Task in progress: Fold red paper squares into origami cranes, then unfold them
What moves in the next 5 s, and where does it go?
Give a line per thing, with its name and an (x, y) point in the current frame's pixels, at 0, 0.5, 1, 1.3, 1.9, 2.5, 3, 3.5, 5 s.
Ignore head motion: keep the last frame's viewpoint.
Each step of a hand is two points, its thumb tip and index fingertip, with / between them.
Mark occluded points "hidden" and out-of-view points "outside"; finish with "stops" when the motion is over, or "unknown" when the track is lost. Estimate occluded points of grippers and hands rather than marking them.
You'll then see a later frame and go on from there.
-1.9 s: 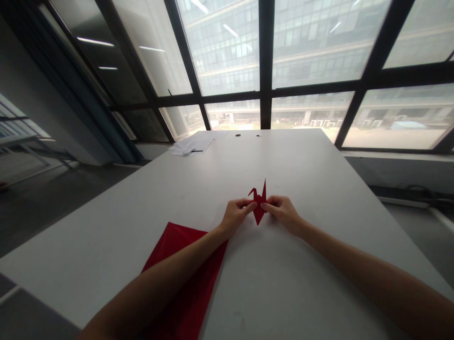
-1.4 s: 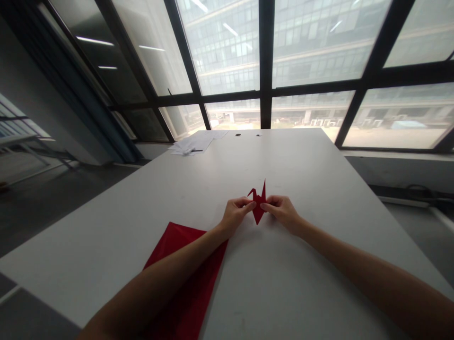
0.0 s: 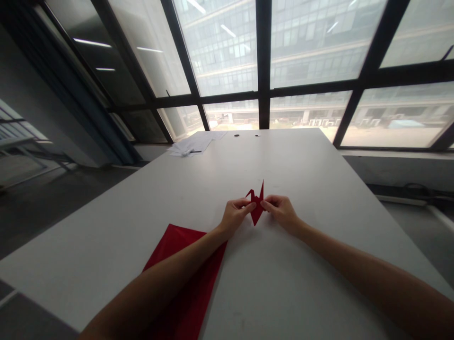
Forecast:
red origami crane: (256, 208) (257, 207) (258, 208) (260, 204) (258, 209) (251, 176) stops
red paper square: (183, 280) (183, 280) (183, 280) (183, 280) (183, 280) (183, 280) (183, 280) (202, 274) (276, 213)
left hand: (257, 203)/(256, 208) (256, 202)/(257, 208) (257, 203)/(258, 206) (238, 192)/(246, 190) (234, 198)/(233, 188) (236, 198)/(237, 190) (236, 197)/(237, 190) (231, 180)/(236, 178) (249, 230)/(251, 205)
right hand: (261, 202)/(261, 207) (262, 201)/(261, 205) (264, 198)/(263, 199) (267, 197)/(266, 197) (265, 200)/(263, 201) (254, 171)/(255, 171) (265, 173)/(261, 169) (226, 257)/(224, 247) (282, 220)/(279, 206)

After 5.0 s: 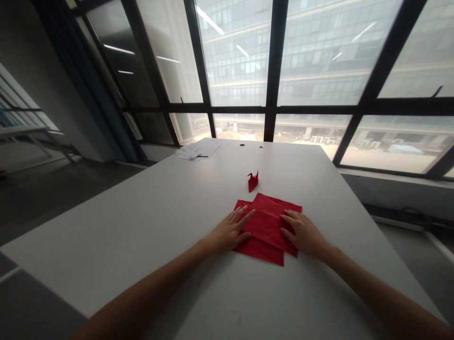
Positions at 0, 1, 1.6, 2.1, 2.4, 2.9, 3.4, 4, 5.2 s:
red paper square: (277, 222) (276, 229) (272, 233) (275, 234) (275, 232) (275, 228) (276, 224) (277, 219) (274, 226)
red paper square: (255, 241) (213, 236) stops
left hand: (251, 235)/(255, 211) (285, 204)/(285, 208) (269, 233)/(273, 208) (270, 235)/(275, 209) (270, 232)/(275, 208) (267, 220)/(277, 217) (266, 216)/(273, 208) (262, 205)/(264, 203) (276, 236)/(280, 213)
right hand: (283, 229)/(280, 215) (284, 224)/(281, 219) (280, 227)/(277, 216) (279, 231)/(274, 212) (279, 228)/(275, 213) (285, 221)/(277, 220) (290, 215)/(286, 220) (299, 206)/(299, 209) (275, 229)/(277, 211)

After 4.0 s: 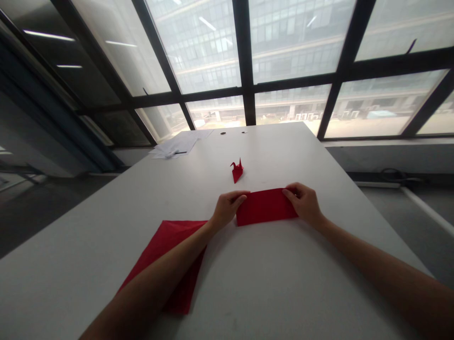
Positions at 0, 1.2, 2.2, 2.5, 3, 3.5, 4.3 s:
left hand: (246, 196)/(249, 193) (266, 224)/(267, 200) (265, 221)/(270, 215) (261, 214)/(264, 218) (262, 220)/(268, 212) (262, 216)/(269, 212) (258, 207)/(265, 197)
right hand: (285, 189)/(285, 193) (264, 217)/(264, 198) (269, 208)/(267, 202) (269, 210)/(268, 197) (271, 207)/(269, 203) (274, 204)/(271, 206) (281, 197)/(276, 198)

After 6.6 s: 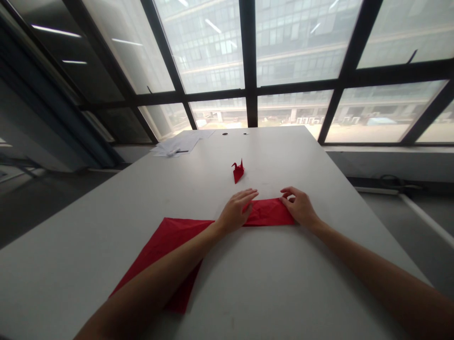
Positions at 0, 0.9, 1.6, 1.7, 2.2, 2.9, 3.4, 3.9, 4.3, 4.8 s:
red paper square: (268, 212) (263, 210) (263, 210) (263, 210) (266, 211) (264, 206) (265, 204) (266, 202) (271, 206) (275, 207)
left hand: (253, 204)/(261, 194) (256, 217)/(256, 195) (257, 218)/(264, 213) (257, 217)/(264, 213) (258, 220)/(263, 217) (258, 217)/(263, 214) (247, 202)/(250, 197) (241, 196)/(242, 196) (256, 221)/(262, 212) (265, 234)/(274, 208)
right hand: (283, 196)/(280, 191) (269, 213)/(266, 199) (267, 218)/(261, 204) (268, 215)/(261, 207) (275, 204)/(270, 201) (271, 212)/(262, 210) (286, 196)/(275, 192) (287, 195)/(278, 197) (289, 198)/(279, 202) (279, 202)/(274, 194)

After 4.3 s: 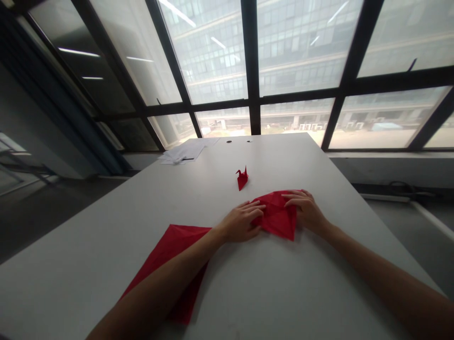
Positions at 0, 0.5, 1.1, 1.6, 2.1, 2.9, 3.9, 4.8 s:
red paper square: (276, 212) (280, 214) (276, 217) (273, 218) (269, 220) (268, 224) stops
left hand: (261, 229)/(267, 219) (270, 242)/(278, 215) (257, 214)/(268, 207) (252, 211)/(260, 195) (248, 205)/(255, 203) (263, 229)/(263, 204) (263, 224)/(264, 203) (265, 228)/(267, 205)
right hand: (294, 205)/(284, 209) (283, 209)/(279, 200) (280, 211)/(273, 200) (277, 216)/(270, 202) (275, 220)/(268, 202) (276, 219)/(268, 205) (273, 224)/(274, 203) unknown

